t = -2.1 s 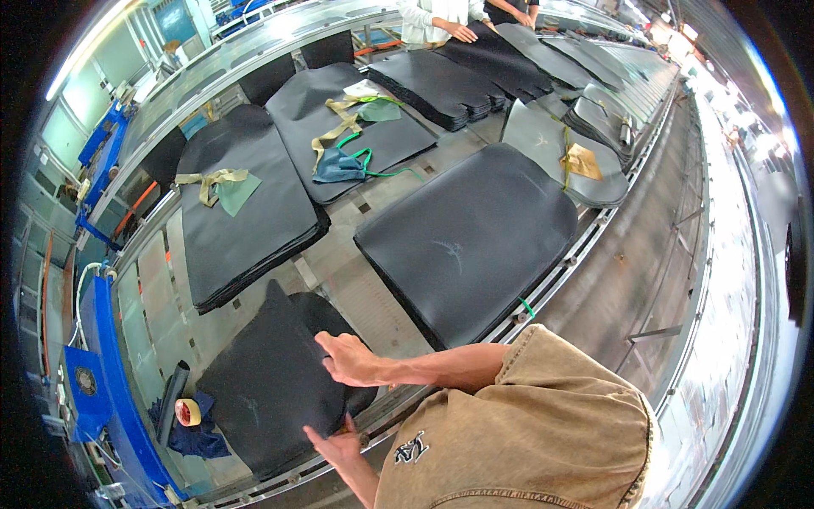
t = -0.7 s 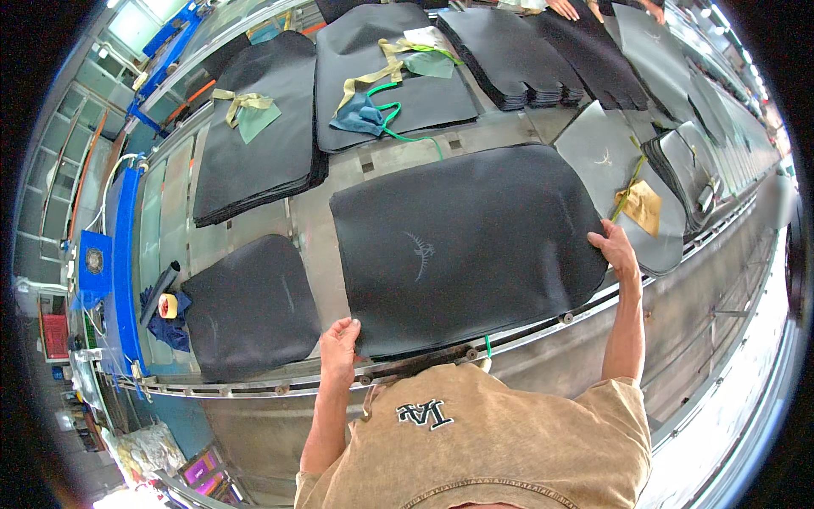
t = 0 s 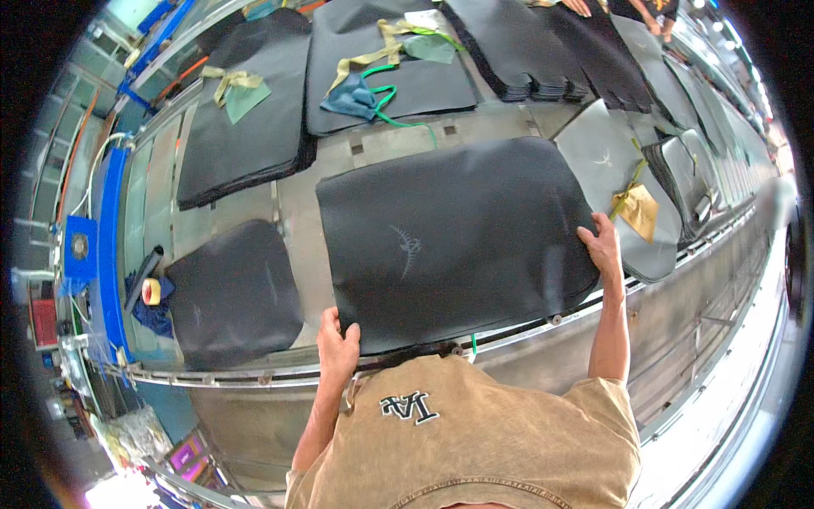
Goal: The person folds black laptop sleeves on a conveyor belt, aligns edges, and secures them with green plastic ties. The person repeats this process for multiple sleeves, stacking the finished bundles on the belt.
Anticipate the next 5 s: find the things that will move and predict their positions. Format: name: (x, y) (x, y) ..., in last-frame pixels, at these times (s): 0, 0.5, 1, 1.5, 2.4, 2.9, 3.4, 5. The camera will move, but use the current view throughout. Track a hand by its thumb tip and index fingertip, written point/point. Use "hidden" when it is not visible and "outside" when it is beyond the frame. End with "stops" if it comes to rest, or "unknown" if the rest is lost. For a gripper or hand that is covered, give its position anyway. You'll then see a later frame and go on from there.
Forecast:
black sleeve panels with logo: (455, 242) (454, 232) (420, 241) stops
left hand: (354, 324)/(343, 313) (373, 303)/(349, 284) (314, 334)/(293, 324) (299, 339)/(295, 334) (290, 337)/(280, 332) (218, 360)/(236, 344) (239, 348)/(234, 344) (228, 354)/(228, 352)
right hand: (582, 227)/(590, 219) (586, 231)/(586, 225) (520, 175)/(517, 166) (291, 292)/(298, 287) (285, 271)/(300, 273) (284, 271)/(289, 277) (301, 281)/(304, 276) (293, 286)/(306, 262)

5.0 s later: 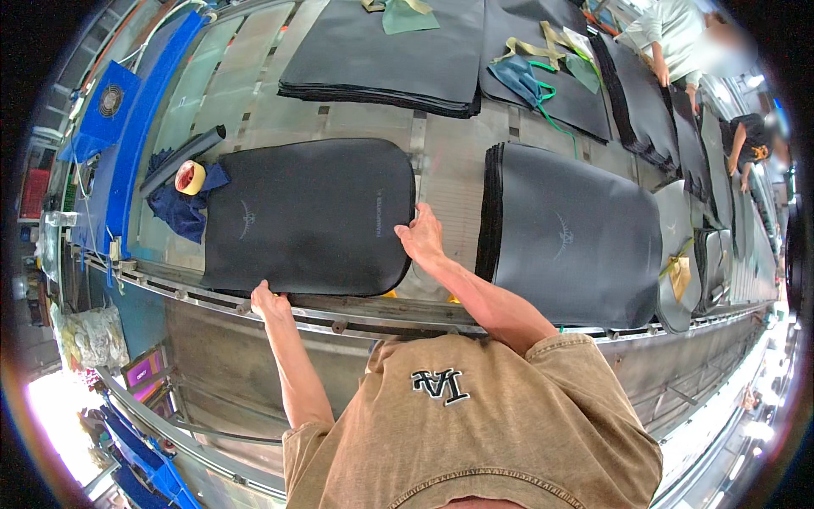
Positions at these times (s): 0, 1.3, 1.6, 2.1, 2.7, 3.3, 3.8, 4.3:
right hand: (400, 228)/(418, 208) (400, 213)/(416, 192) (400, 213)/(418, 191) (399, 214)/(416, 192) (406, 203)/(415, 190) (406, 206)/(409, 198) (393, 202)/(396, 205) (392, 204)/(404, 207)

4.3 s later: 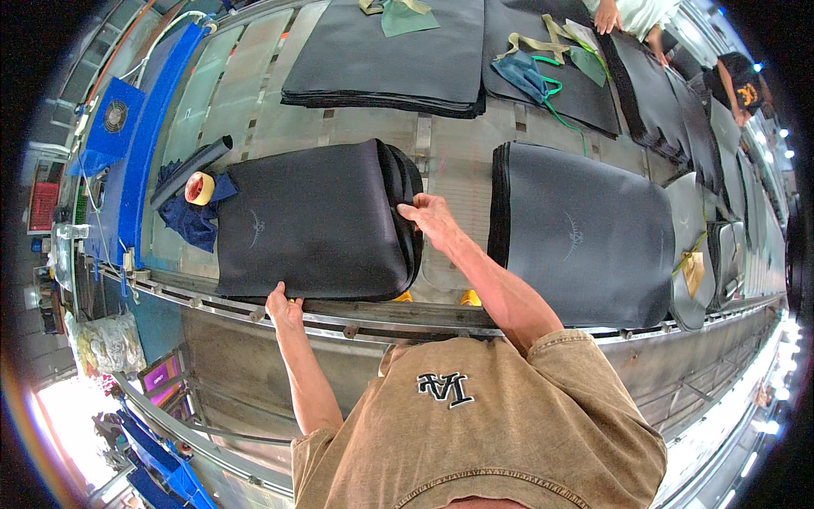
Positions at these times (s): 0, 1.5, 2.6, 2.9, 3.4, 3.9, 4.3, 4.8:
black sleeve panels with logo: (313, 223) (313, 222) (316, 214) (327, 218) (378, 211) (589, 226) (581, 245) (582, 247)
left hand: (281, 282)/(277, 279) (281, 280)/(276, 280) (278, 285)/(276, 293) (296, 269)/(299, 269) (269, 253)/(263, 253) (479, 292)/(465, 275) (491, 293)/(492, 291) (484, 300)/(481, 301)
right hand: (399, 209)/(411, 211) (401, 209)/(408, 183) (394, 194)/(386, 176) (435, 207)/(428, 198) (495, 195)/(483, 180) (684, 252)/(680, 235) (662, 258)/(658, 247) (661, 254)/(660, 249)

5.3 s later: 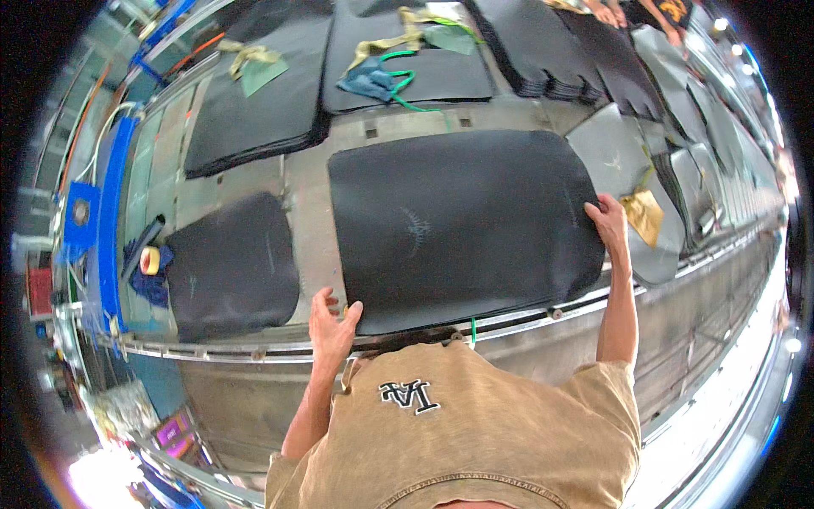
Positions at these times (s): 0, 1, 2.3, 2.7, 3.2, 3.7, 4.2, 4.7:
black sleeve panels with logo: (466, 229) (447, 217) stops
left hand: (358, 305)/(333, 292) (308, 312)/(293, 299) (223, 330)/(212, 311) (232, 333)/(219, 313) (233, 332)/(219, 312) (233, 333)/(219, 313) (232, 333)/(218, 313) (243, 334)/(218, 312)
right hand: (590, 206)/(595, 199) (366, 197)/(365, 189) (296, 261)/(302, 261) (306, 258)/(314, 237) (291, 238)/(304, 216) (294, 237)/(304, 216) (293, 236)/(303, 218) (273, 245)/(279, 240)

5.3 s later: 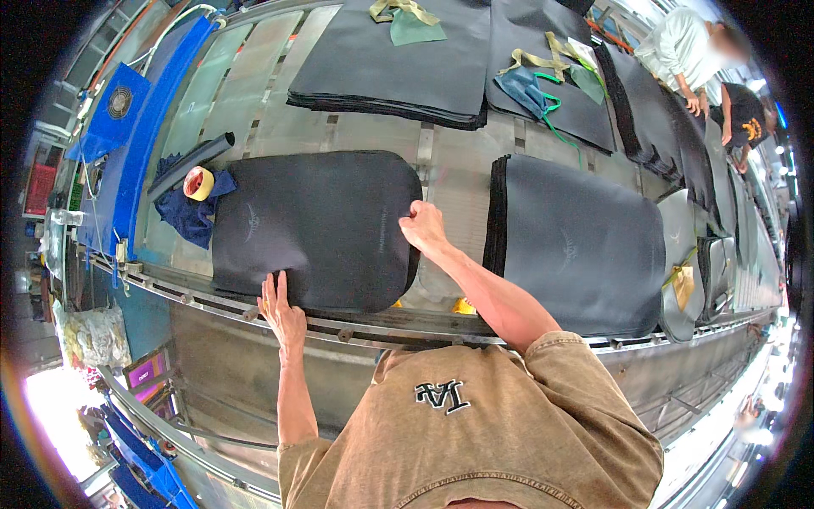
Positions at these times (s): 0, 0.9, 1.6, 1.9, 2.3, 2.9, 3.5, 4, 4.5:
black sleeve panels with logo: (315, 232) (316, 229) (286, 230) (318, 227) (317, 225) (316, 226) (315, 228) (309, 224) (278, 235)
left hand: (288, 307)/(280, 272) (290, 306)/(285, 276) (276, 296)/(261, 281) (268, 298)/(263, 271) (268, 298)/(260, 270) (271, 297)/(261, 269) (274, 298)/(262, 269) (288, 299)/(271, 276) (303, 308)/(335, 309)
right hand: (405, 220)/(412, 221) (408, 195)/(416, 194) (319, 221)/(321, 214) (405, 219)/(408, 213) (402, 209)/(419, 193) (408, 206)/(420, 208) (413, 205)/(417, 202) (409, 202)/(417, 207) (341, 188)/(354, 198)

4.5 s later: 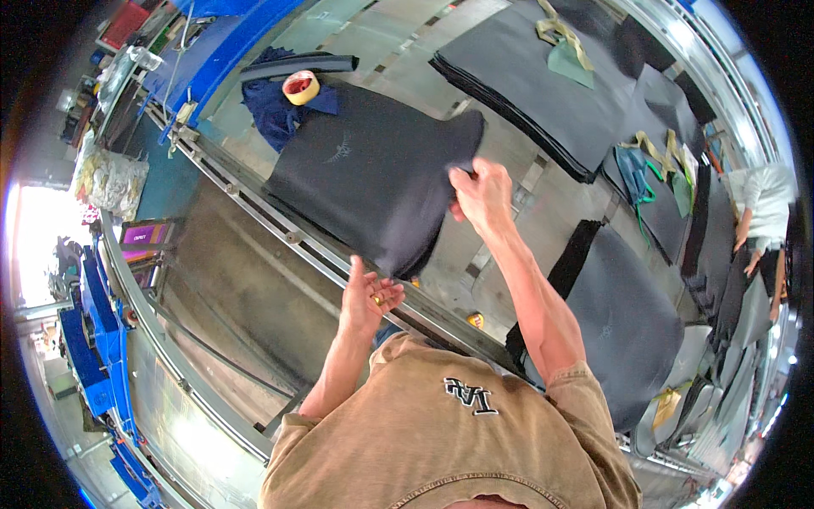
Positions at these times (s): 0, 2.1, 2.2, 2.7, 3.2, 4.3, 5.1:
black sleeve panels with logo: (375, 178) (438, 198) (436, 199) (450, 192) (581, 207) (612, 334) (610, 338)
left hand: (353, 258)/(379, 273) (342, 199)/(340, 198) (346, 202)/(340, 202) (325, 184)/(319, 185) (403, 178)/(402, 166) (524, 323)/(521, 314) (515, 326)/(507, 327)
right hand: (460, 170)/(467, 186) (539, 232)/(547, 227) (539, 233)/(545, 224) (567, 218)/(571, 208) (697, 290)/(705, 268) (663, 367)/(665, 357) (662, 365)/(662, 362)

